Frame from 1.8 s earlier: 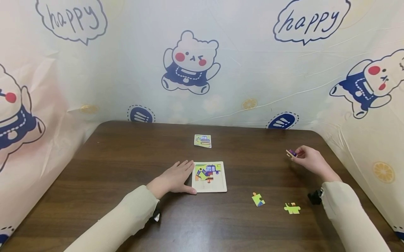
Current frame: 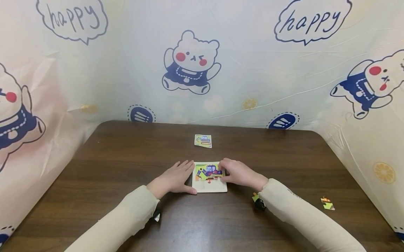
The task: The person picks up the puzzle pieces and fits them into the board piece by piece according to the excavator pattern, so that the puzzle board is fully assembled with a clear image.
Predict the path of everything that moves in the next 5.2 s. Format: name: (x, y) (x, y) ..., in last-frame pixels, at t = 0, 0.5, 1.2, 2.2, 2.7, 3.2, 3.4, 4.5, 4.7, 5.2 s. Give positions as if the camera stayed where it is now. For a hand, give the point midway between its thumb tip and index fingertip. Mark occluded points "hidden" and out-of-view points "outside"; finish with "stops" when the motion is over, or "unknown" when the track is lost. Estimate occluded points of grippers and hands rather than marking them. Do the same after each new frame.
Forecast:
green puzzle piece with blue corner: (256, 197) (256, 197) (256, 197) (256, 197) (259, 200) (258, 200) (257, 199) (208, 188) (204, 187) (200, 186)
right hand: (214, 177) (213, 178) (212, 179) (247, 197) (256, 202) (256, 201) (255, 201) (207, 189) (204, 187) (199, 187)

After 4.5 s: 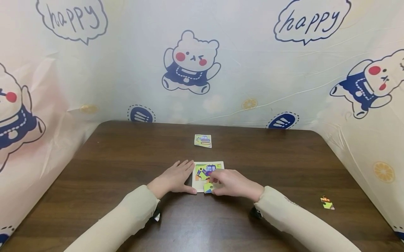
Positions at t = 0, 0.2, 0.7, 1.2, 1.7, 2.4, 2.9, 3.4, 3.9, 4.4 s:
green puzzle piece with blue corner: (208, 188) (204, 186) (200, 185) stops
right hand: (206, 188) (204, 187) (199, 187) (195, 186) (195, 186) (195, 187) (193, 187) (193, 185) (193, 185) (210, 173)

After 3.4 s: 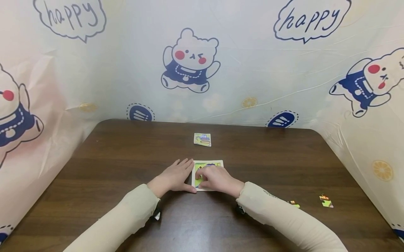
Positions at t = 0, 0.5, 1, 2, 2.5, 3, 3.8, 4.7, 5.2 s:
green puzzle piece with side tabs: (294, 204) (294, 204) (292, 205) (289, 206) (291, 206) (286, 199) (242, 179) (210, 183) (207, 183)
right hand: (192, 184) (193, 184) (210, 172) (283, 203) (289, 208) (285, 201) (240, 181) (206, 186) (204, 187)

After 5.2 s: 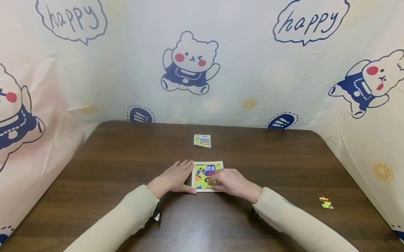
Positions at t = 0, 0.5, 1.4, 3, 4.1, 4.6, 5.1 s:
right hand: (204, 189) (204, 189) (206, 186) (295, 175) (327, 210) (324, 209) (320, 206)

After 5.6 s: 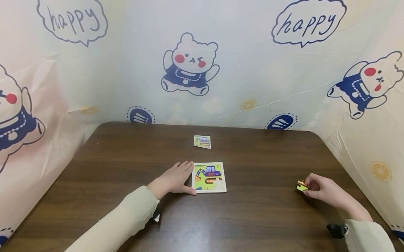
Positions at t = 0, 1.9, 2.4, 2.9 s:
green puzzle piece with orange track: (302, 186) (218, 183) stops
right hand: (300, 191) (214, 187) stops

